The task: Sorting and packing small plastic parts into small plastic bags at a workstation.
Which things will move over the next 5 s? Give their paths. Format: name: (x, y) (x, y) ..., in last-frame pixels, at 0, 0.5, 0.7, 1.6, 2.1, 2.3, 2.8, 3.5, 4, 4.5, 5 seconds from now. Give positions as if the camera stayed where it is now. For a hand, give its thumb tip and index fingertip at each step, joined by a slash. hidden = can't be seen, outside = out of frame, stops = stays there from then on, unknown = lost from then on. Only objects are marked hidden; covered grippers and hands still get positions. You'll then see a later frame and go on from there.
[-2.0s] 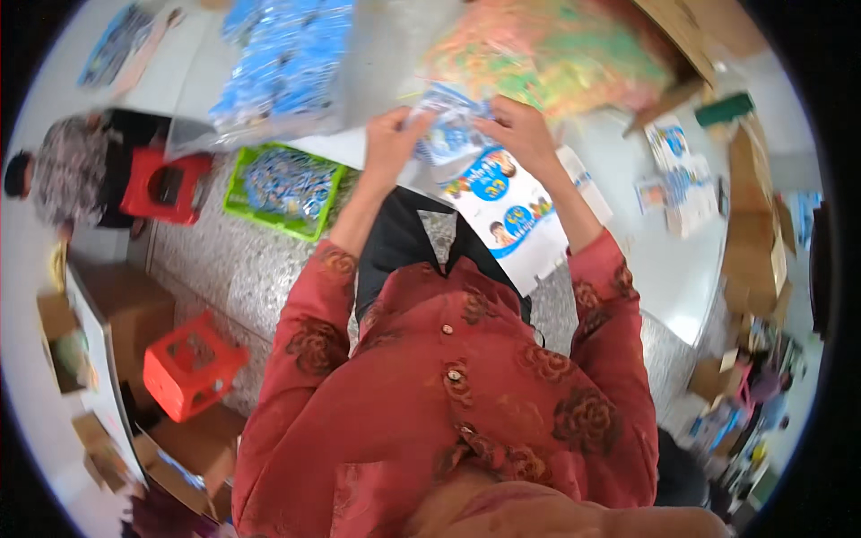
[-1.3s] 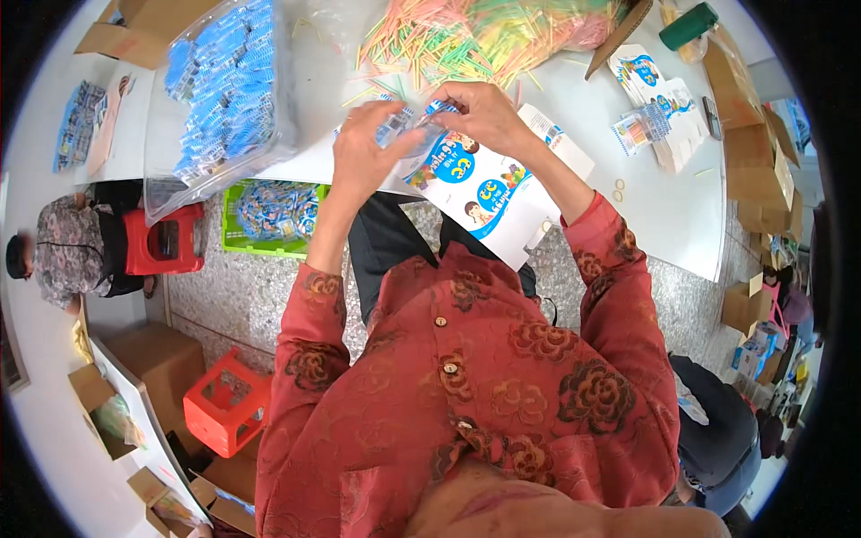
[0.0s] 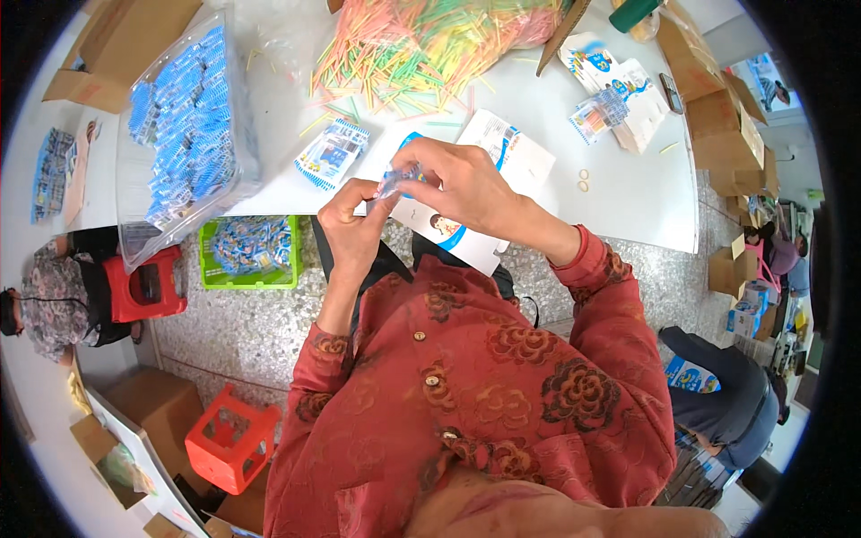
small blue-and-white plastic bag: (401, 180) (400, 186) (402, 181) (361, 178) (359, 183) (361, 183) (364, 184) (365, 186) (378, 185) (397, 171) (410, 179)
bunch of colored sticks: hidden hidden hidden hidden (406, 65) (405, 69) (407, 69) (439, 69) (455, 79) (463, 87) (441, 129)
left hand: (388, 193)/(382, 192) (394, 195)/(388, 193) (398, 192)/(390, 190) (368, 186)/(363, 190) (364, 191)/(363, 192) (364, 191)/(365, 192) (368, 193)/(369, 196) (372, 195)/(367, 197) (387, 195)/(378, 202) (399, 179)/(392, 183) (417, 180)/(408, 179)
right hand: (405, 183)/(404, 165) (408, 192)/(402, 171) (415, 189)/(412, 171) (398, 95)/(394, 85) (421, 71)/(408, 68) (418, 75)/(410, 72) (415, 87)/(413, 78) (431, 80)/(440, 76) (442, 89)/(442, 85) (450, 93)/(448, 89) (434, 138)/(427, 133)

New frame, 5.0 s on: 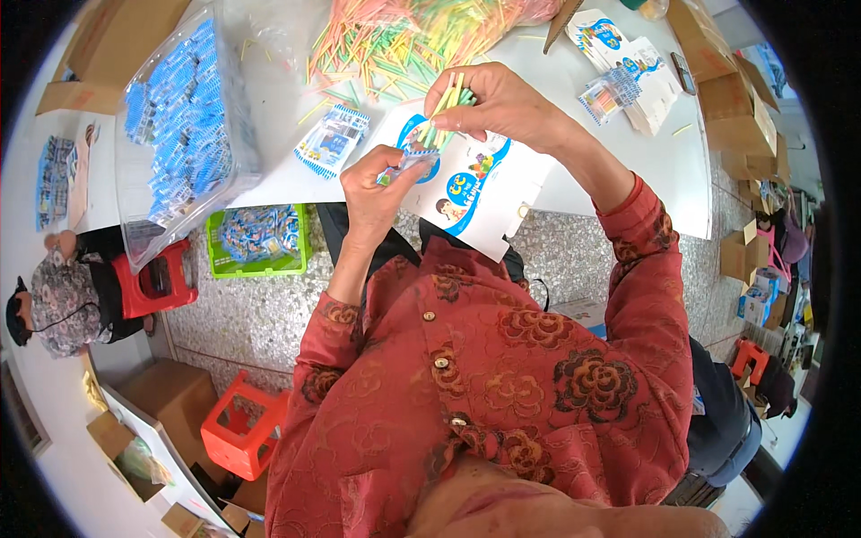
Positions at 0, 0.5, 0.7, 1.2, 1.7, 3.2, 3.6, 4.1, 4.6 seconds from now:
small blue-and-white plastic bag: (413, 164) (417, 165) (416, 166) (411, 167) (414, 162) (420, 144) (533, 100) (605, 97) (604, 97)
bunch of colored sticks: (443, 113) (439, 109) (439, 110) (444, 111) (433, 127) (415, 157) (519, 113) hidden hidden
left hand: (420, 165)/(411, 164) (423, 171)/(412, 168) (423, 174)/(414, 168) (424, 174)/(418, 163) (423, 166)/(420, 159) (411, 166)/(405, 167) (379, 158)/(376, 147) (338, 139)/(314, 122) (338, 137)/(312, 120)
right hand: (435, 122)/(428, 118) (427, 120)/(420, 113) (428, 120)/(419, 114) (431, 126)/(424, 117) (429, 144)/(418, 128) (424, 154)/(414, 138) (531, 107)/(532, 91) (609, 101)/(629, 96) (422, 98)/(423, 84)

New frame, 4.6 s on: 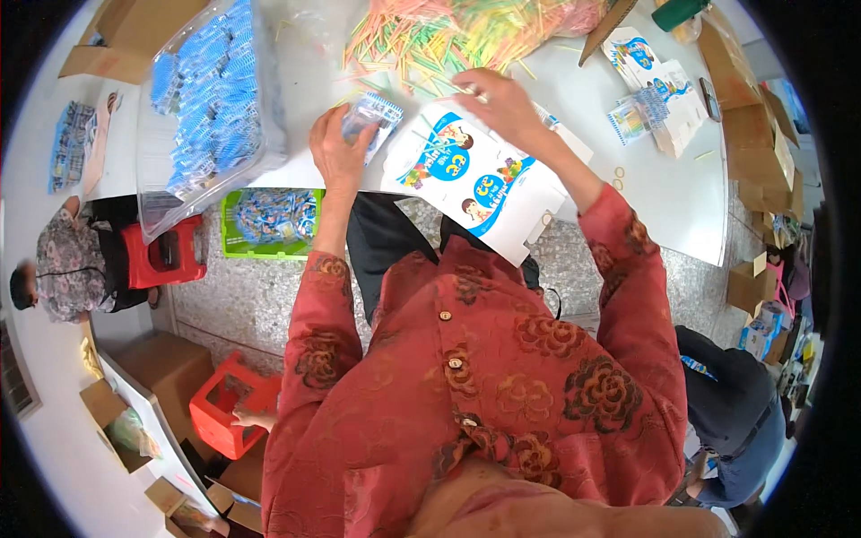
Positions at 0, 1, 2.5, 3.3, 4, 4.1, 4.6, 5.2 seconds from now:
small blue-and-white plastic bag: hidden (386, 104) (441, 102) (426, 142) (407, 158) (411, 164) (409, 226) (389, 212)
left hand: (369, 127)/(345, 108) (376, 127)/(370, 130) (359, 118)/(353, 120) (417, 148)/(411, 156) (409, 174)/(397, 181) (407, 183)/(394, 189) (406, 234)/(397, 238) (390, 230)/(382, 235)
right hand: (458, 98)/(459, 84) (393, 111)/(402, 104) (458, 92)/(462, 85) (431, 128)/(443, 126) (434, 162)/(422, 132) (433, 174)/(423, 150) (434, 238)/(428, 230) (440, 94)/(437, 78)

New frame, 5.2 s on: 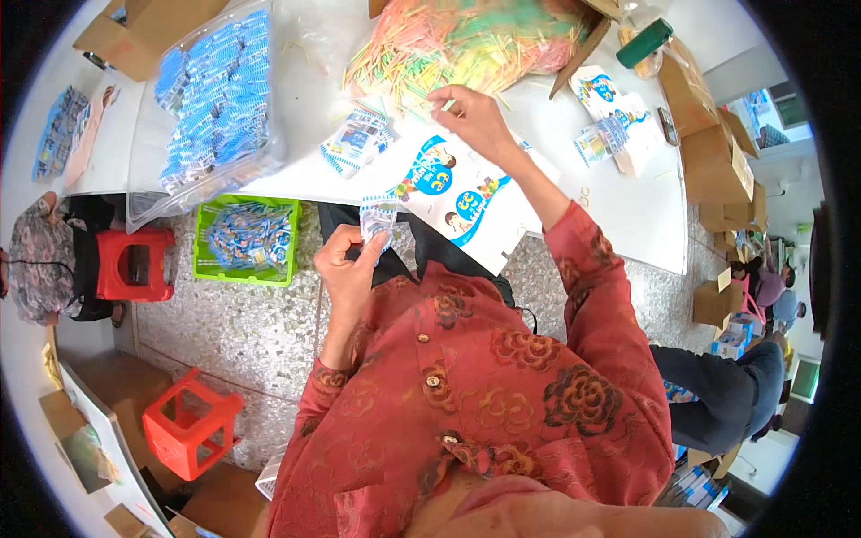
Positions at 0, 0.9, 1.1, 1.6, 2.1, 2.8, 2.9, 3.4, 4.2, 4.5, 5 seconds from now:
small blue-and-white plastic bag: (378, 219) (370, 227) (374, 224) (374, 225) (382, 224) (388, 185) (393, 181) (414, 175) (416, 175) (416, 168) (396, 163)
bunch of colored sticks: hidden hidden hidden hidden (415, 85) (463, 101) (468, 88) (452, 125) (445, 134) (423, 152) hidden
left hand: (379, 237)/(371, 242) (370, 241)/(362, 251) (373, 241)/(365, 249) (375, 238)/(366, 252) (382, 238)/(373, 248) (388, 199)/(375, 209) (394, 194)/(381, 202) (410, 188)/(401, 188) (414, 189)/(406, 189) (419, 181)/(411, 183) (397, 178)/(394, 177)
right hand: (429, 116)/(427, 102) (421, 95)/(419, 88) (413, 98)/(405, 93) (407, 106)/(396, 104) (419, 98)/(412, 92) (451, 105)/(453, 100) (455, 97)/(456, 93) (441, 142)/(438, 133) (438, 150)/(434, 139) (435, 145)/(426, 133) (452, 96)/(452, 89)

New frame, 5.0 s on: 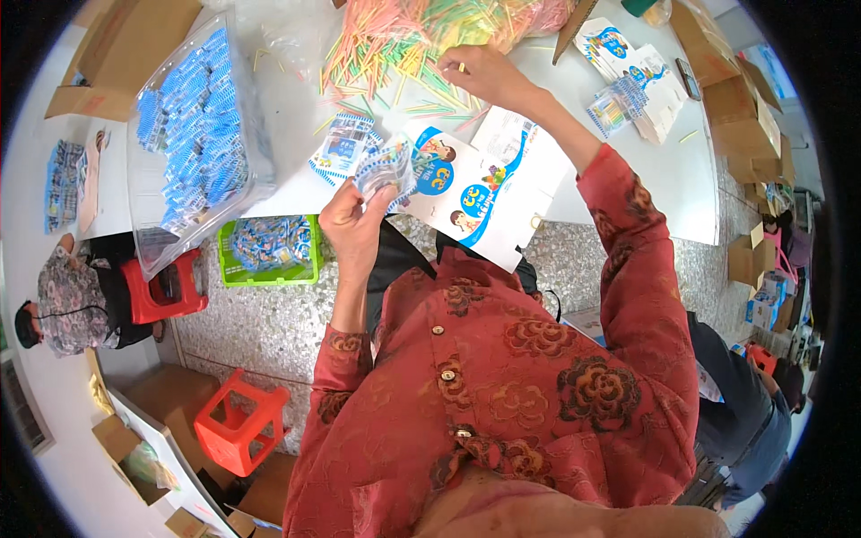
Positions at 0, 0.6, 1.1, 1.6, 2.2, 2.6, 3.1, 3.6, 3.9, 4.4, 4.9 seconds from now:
small blue-and-white plastic bag: (386, 172) (374, 178) (378, 180) (383, 185) (409, 171) (439, 156) (446, 151) (462, 125) (465, 112) stops
few green and yellow sticks: hidden hidden hidden (423, 92) (465, 64) (472, 91) (478, 101) (474, 88) (458, 104) hidden hidden
left hand: (389, 188)/(386, 187) (382, 196)/(379, 193) (387, 196)/(381, 201) (387, 197)/(383, 199) (404, 186)/(395, 194) (427, 171)/(422, 173) (435, 165)/(427, 168) (444, 140)/(440, 142) (442, 129)/(433, 139) (442, 131)/(443, 128) (448, 123)/(450, 120)
right hand: (441, 78)/(441, 69) (442, 113)/(444, 90) (435, 111)/(427, 107) (429, 115)/(425, 110) (453, 72)/(450, 72) (461, 99)/(455, 93) (469, 115)/(462, 107) (462, 87)/(453, 83) (461, 56)/(451, 64) (456, 66)/(449, 68) (452, 68)/(441, 59)

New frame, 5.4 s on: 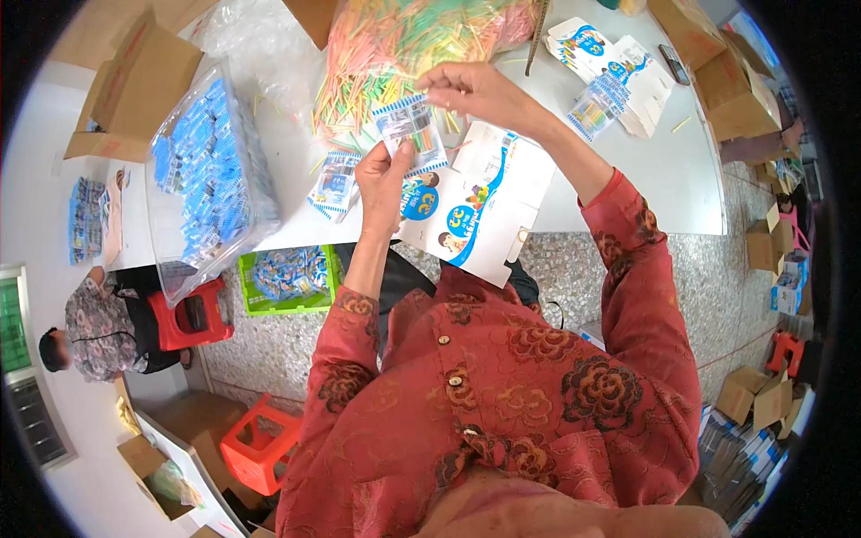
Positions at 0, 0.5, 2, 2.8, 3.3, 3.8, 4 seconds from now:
small blue-and-white plastic bag: (409, 134) (436, 144) (575, 112) stops
small blue-and-white plastic bag: hidden hidden (344, 168) (381, 187) (377, 193) (376, 198) (381, 206)
left hand: (407, 144)/(414, 136) (409, 151)/(408, 146) (349, 182)/(334, 173) (384, 201)/(380, 198) (385, 205)/(379, 208) (387, 210)/(378, 215) (386, 219)/(379, 222)
right hand: (428, 100)/(423, 94) (440, 136)/(435, 124) (431, 145)/(423, 119) (385, 176)/(389, 172) (385, 185)/(369, 164) (396, 208)/(382, 198) (393, 221)/(378, 211)

